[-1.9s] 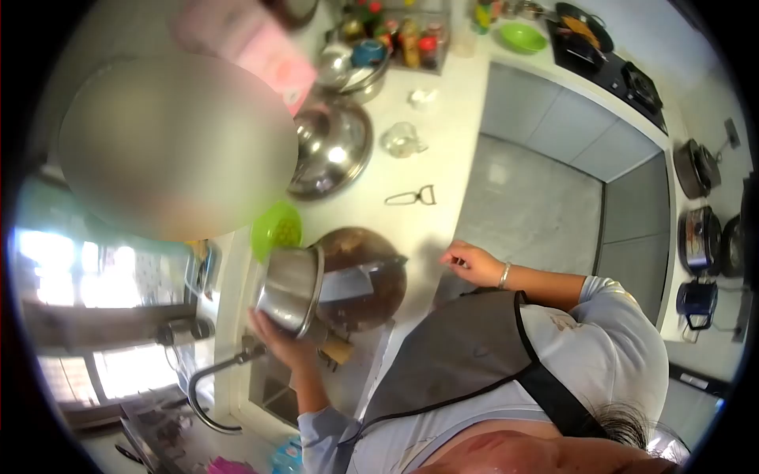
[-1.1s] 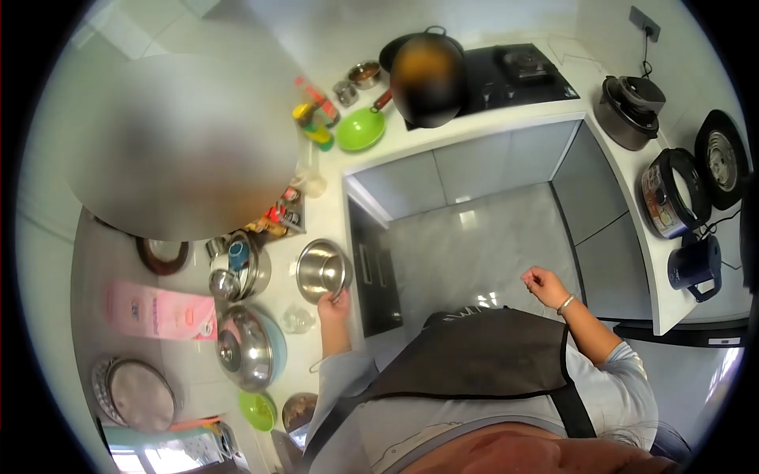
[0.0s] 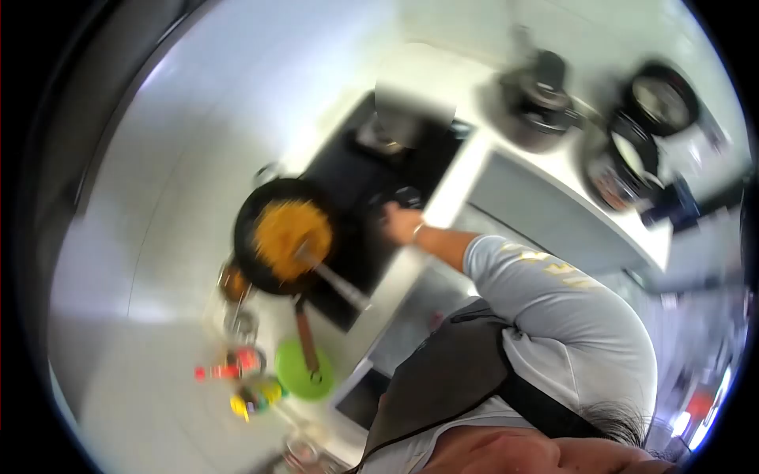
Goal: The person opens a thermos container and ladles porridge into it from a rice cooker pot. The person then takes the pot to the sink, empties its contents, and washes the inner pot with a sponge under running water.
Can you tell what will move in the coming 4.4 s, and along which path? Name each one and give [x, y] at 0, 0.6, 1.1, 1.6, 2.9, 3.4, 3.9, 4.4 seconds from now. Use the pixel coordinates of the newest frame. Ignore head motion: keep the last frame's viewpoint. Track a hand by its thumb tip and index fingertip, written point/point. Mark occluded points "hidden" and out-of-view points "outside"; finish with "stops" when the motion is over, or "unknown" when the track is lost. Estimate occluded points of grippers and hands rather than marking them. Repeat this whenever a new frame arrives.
left hand: [392, 385]/[393, 386] [507, 276]/[499, 277] [618, 302]/[613, 298] [689, 318]/[686, 316] [681, 297]/[679, 296] [699, 297]/[699, 294] [731, 324]/[734, 321] [731, 326]/[729, 322]
right hand: [390, 228]/[394, 212] [656, 324]/[651, 327] unknown

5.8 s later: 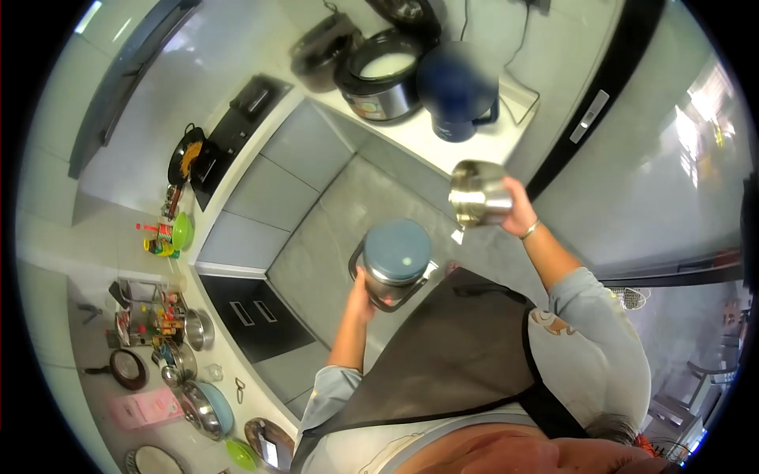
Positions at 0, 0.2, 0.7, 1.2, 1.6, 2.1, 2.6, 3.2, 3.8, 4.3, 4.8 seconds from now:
steel thermos container with handles: [391, 282] [367, 259] [361, 197] [363, 153] [381, 173] [367, 192] [253, 375] outside [219, 427] [245, 172] [304, 74]
steel outer thermos lid: [479, 193] [479, 164] [475, 162] stops
blue-gray inner thermos lid: [396, 248] [367, 229] [385, 177] [394, 136] [426, 133] [480, 161] hidden hidden [475, 160] stops
left hand: [361, 267]/[381, 270] [346, 244]/[364, 246] [330, 189]/[351, 197] [338, 154]/[344, 159] [354, 151]/[369, 170] [320, 190]/[345, 194] [248, 408]/[261, 397] outside [221, 438]/[225, 434] [234, 182]/[245, 179] [276, 73]/[287, 81]
right hand: [505, 186]/[482, 178] [506, 157]/[488, 153] [495, 149]/[497, 150] [373, 150]/[395, 109] [418, 147]/[409, 96] [491, 141]/[489, 140] [405, 166]/[394, 156] [273, 260]/[265, 258] [269, 244]/[261, 238] [377, 73]/[387, 65] [391, 64]/[396, 66]

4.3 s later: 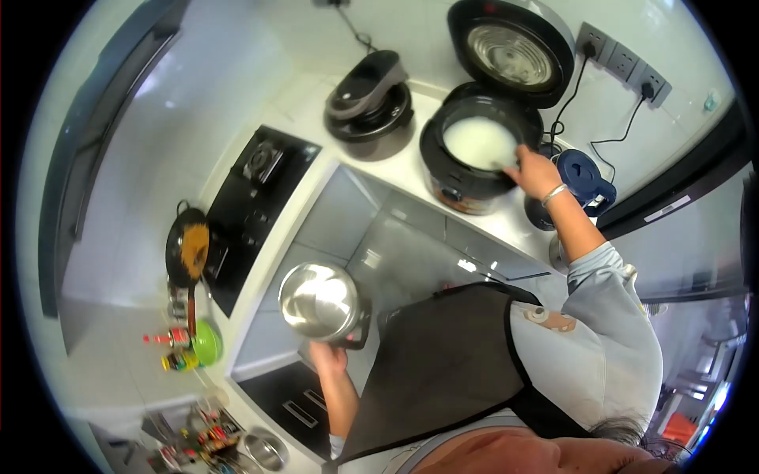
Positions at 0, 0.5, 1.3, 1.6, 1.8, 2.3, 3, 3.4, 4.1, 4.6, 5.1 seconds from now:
steel thermos container with handles: [324, 306] [382, 153] [394, 118] [406, 112] [413, 107] [421, 101] [412, 106] [406, 109] [414, 105] stops
white plastic ladle: hidden hidden [472, 132] [479, 128] [488, 129] [466, 78] [492, 112] [479, 140] [487, 117] [451, 80] [485, 122]
left hand: [314, 323]/[326, 314] [337, 150]/[355, 161] [356, 99]/[365, 103] [369, 87]/[378, 93] [381, 79]/[387, 88] [395, 70]/[400, 80] [383, 78]/[390, 86] [374, 82]/[382, 89] [383, 79]/[390, 84] stops
right hand: [509, 170]/[516, 158] [502, 146]/[503, 148] [494, 143]/[494, 147] [502, 141]/[501, 146] [511, 144]/[510, 150] [493, 98]/[499, 95] [505, 129]/[506, 127] [488, 143]/[489, 146] [509, 132]/[506, 136] [484, 110]/[479, 96] [500, 135]/[501, 136]

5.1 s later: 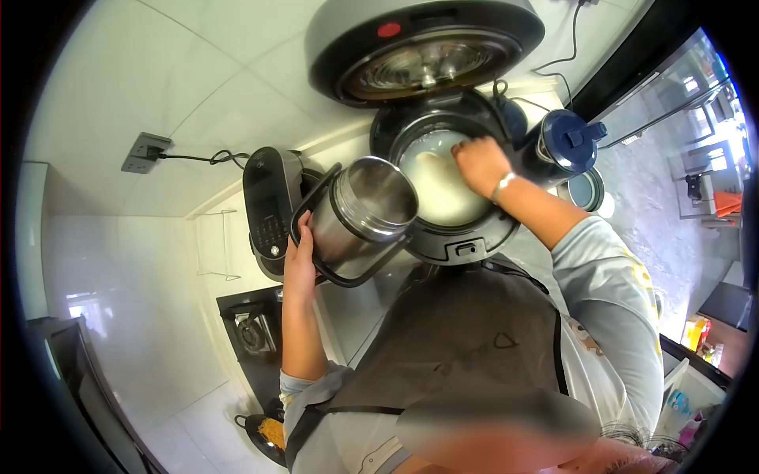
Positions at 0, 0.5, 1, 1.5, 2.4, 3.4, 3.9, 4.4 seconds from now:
white plastic ladle: [438, 158] [431, 184] [453, 166] [385, 189] [443, 185] [409, 181] [448, 151] [455, 173]
right hand: [467, 163]/[466, 160] [466, 184]/[458, 180] [495, 163]/[491, 166] [453, 195]/[442, 188] [464, 181]/[460, 180] [465, 172]/[453, 166] [497, 160]/[487, 151] [477, 180]/[478, 180]

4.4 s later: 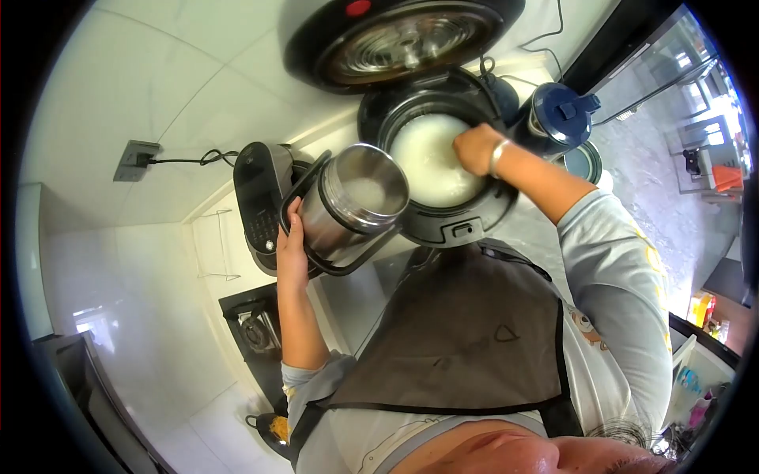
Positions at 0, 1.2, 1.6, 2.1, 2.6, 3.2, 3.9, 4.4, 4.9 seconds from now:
white plastic ladle: [446, 153] [389, 158] [421, 121] [444, 143] [423, 172] [429, 138] [425, 119] [437, 143] [422, 158]
right hand: [470, 159]/[470, 159] [444, 143]/[430, 138] [473, 117]/[466, 115] [472, 146]/[473, 147] [457, 154]/[447, 155] [472, 116]/[462, 119] [478, 126]/[463, 115] [456, 151]/[451, 147] [461, 154]/[451, 153]

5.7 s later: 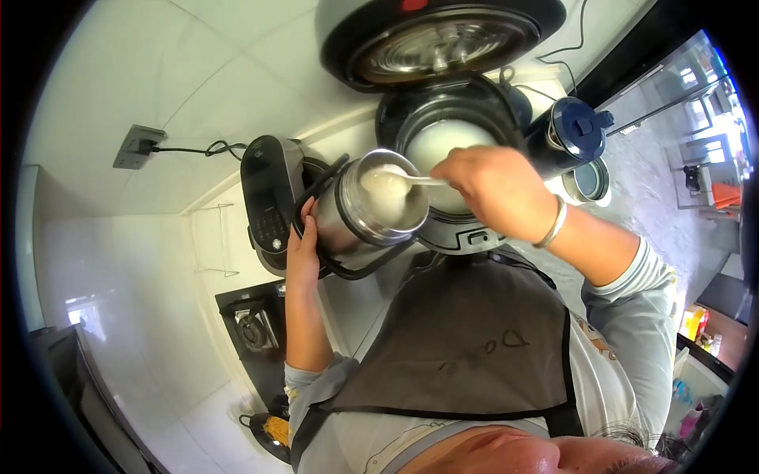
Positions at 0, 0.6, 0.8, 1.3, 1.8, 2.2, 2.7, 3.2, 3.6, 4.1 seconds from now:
steel thermos container with handles: [369, 210] [366, 214] [360, 220] [357, 220] [379, 214] [380, 213] [376, 211] stops
white plastic ladle: [400, 180] [463, 141] [452, 154] [435, 167] [466, 152] [444, 172] [453, 137] [459, 167] [437, 171] [468, 152]
left hand: [308, 216]/[315, 199] [309, 228]/[316, 215] [314, 236]/[319, 221] [306, 240]/[313, 222] [311, 226]/[318, 207] stops
right hand: [466, 189]/[449, 177] [497, 146]/[490, 140] [478, 161]/[476, 156] [473, 168]/[465, 164] [514, 154]/[505, 150] [511, 165]/[497, 155] [515, 155]/[503, 143] [478, 170]/[472, 166] [475, 161]/[465, 161] [514, 144]/[506, 143]

